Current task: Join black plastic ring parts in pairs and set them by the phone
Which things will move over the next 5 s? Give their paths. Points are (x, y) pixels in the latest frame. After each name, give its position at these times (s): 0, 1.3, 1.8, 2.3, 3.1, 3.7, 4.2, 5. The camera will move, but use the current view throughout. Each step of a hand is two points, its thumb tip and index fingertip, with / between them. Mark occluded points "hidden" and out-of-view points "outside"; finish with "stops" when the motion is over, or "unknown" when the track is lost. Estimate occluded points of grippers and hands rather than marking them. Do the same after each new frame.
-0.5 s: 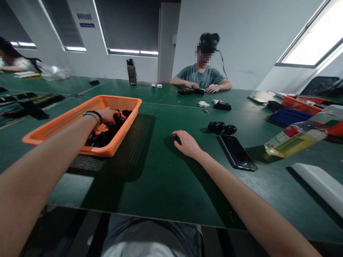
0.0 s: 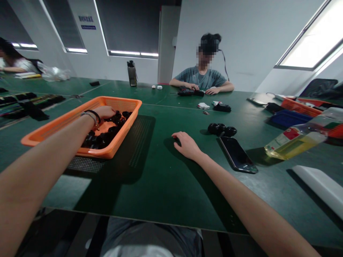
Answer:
black plastic ring: hidden hidden (169, 146) (169, 146) (169, 146) (171, 147) (174, 143) (175, 138)
black plastic ring: hidden hidden hidden hidden hidden (103, 115) (163, 144) (160, 142)
right hand: (174, 143)/(170, 138) (178, 137)/(174, 137) (178, 138)/(174, 137) (177, 138)/(174, 137) (178, 138)/(174, 138) (173, 150)/(169, 138) (170, 149)/(167, 141) (171, 142)/(171, 135)

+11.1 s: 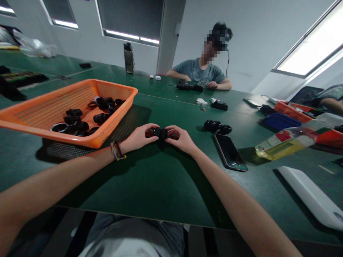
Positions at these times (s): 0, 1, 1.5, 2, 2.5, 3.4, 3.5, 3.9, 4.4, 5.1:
black plastic ring: (158, 132) (157, 133) (157, 139) (160, 135) (162, 135) stops

